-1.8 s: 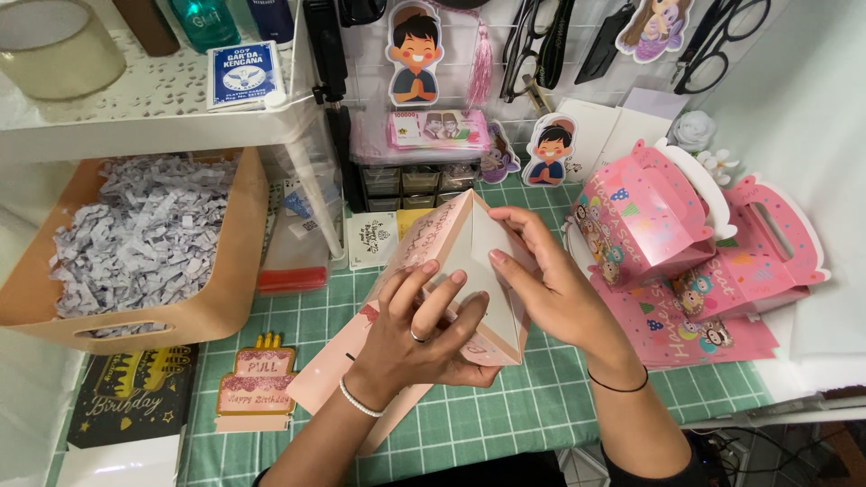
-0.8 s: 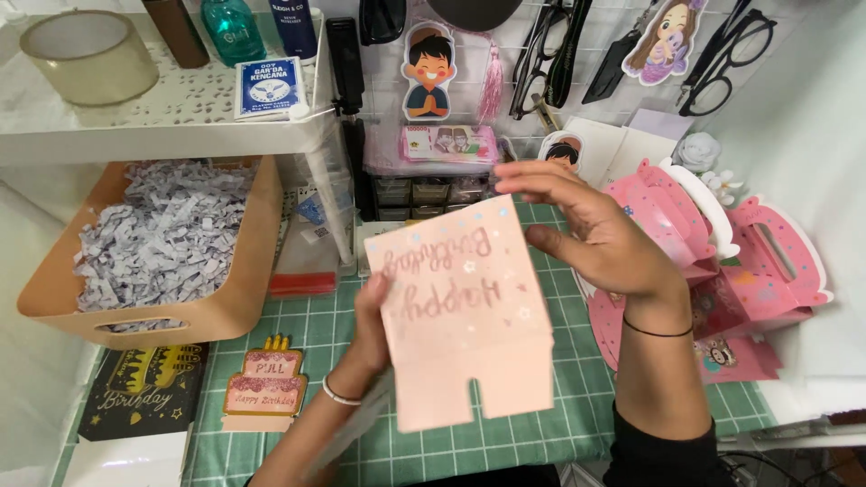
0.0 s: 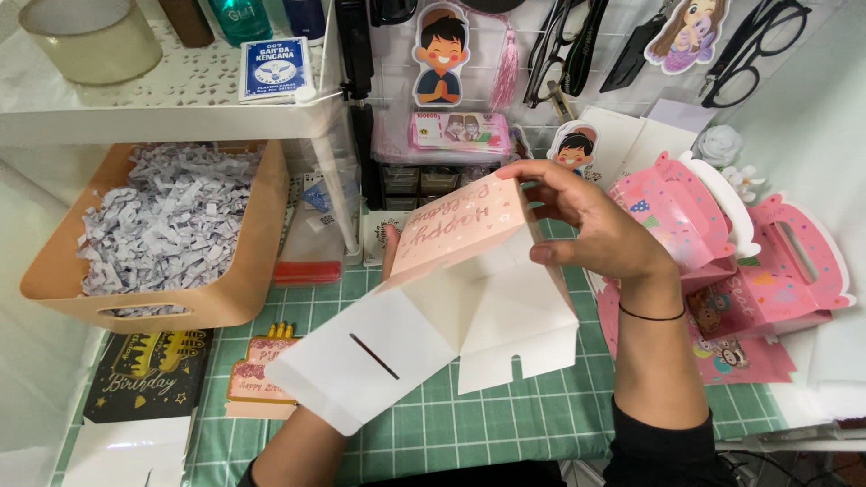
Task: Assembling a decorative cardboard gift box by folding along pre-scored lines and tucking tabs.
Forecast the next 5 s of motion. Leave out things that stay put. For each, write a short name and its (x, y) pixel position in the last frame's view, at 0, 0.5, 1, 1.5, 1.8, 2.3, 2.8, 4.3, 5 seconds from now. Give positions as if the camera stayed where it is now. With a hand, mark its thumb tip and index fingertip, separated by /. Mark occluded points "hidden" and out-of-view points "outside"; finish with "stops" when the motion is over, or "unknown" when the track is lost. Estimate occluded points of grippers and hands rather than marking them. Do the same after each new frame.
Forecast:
pale pink Happy Birthday cardboard box: (467, 277) (553, 236) (500, 286) (510, 290) (507, 284) (513, 286) (517, 293) (559, 311) (532, 303)
left hand: (413, 249)/(443, 234) (430, 267)/(447, 258) (458, 305)/(435, 227) (428, 310)/(449, 216) (446, 286)/(438, 216) (477, 335)/(440, 226) (480, 333)/(448, 227) (483, 314)/(457, 271) (465, 313)/(452, 297)
right hand: (528, 264)/(503, 175) (654, 262)/(635, 189) (525, 361)/(539, 310) (527, 360)/(533, 313) (562, 340)/(589, 296) (571, 306)/(619, 275) (587, 300)/(577, 319) (614, 321)/(622, 347) (554, 331)/(565, 378)

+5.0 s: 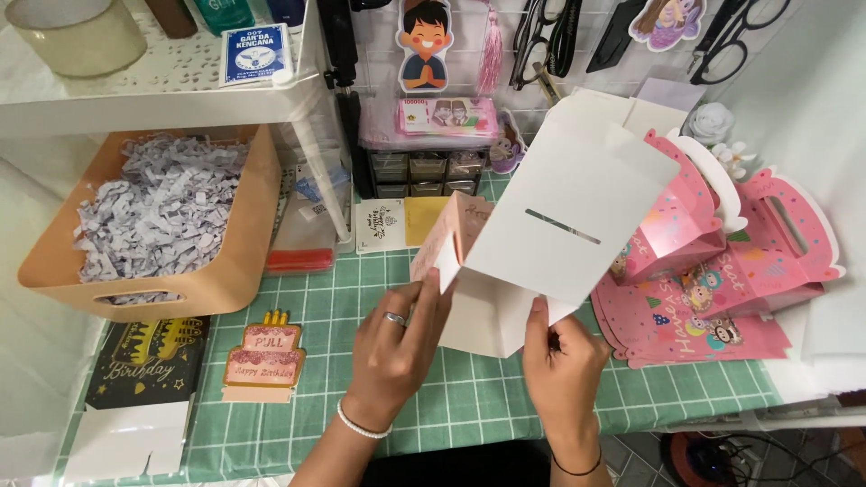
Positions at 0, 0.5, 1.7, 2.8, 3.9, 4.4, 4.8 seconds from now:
pale pink Happy Birthday cardboard box: (514, 277) (516, 268) (458, 337) (434, 293) (455, 300) (486, 281) (474, 271)
left hand: (449, 289)/(433, 272) (436, 311)/(444, 280) (411, 323)/(401, 293) (379, 276)/(380, 253) (402, 296)/(402, 253) (436, 243)/(440, 223) (425, 226)/(427, 206)
right hand: (539, 306)/(551, 351) (535, 310)/(553, 340) (507, 332)/(544, 364) (485, 299)/(503, 321) (493, 269)/(492, 239) (553, 214)/(605, 168) (544, 228)/(605, 184)

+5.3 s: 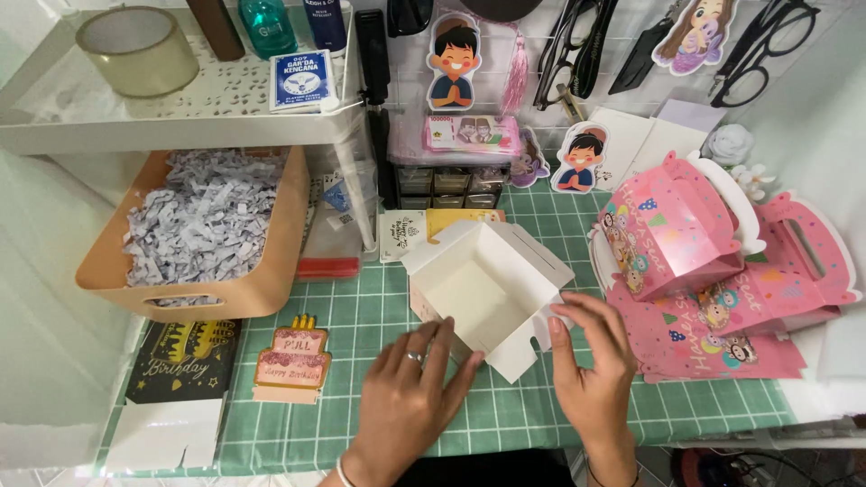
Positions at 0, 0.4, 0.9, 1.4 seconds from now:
pale pink Happy Birthday cardboard box: (484, 288) (467, 300) (477, 291) (490, 285)
left hand: (482, 354)/(451, 322) (454, 370)/(440, 336) (434, 359)/(427, 328) (445, 360)/(439, 330)
right hand: (558, 321)/(555, 308) (501, 374)/(490, 350) (508, 362)/(504, 333) (517, 337)/(511, 317)

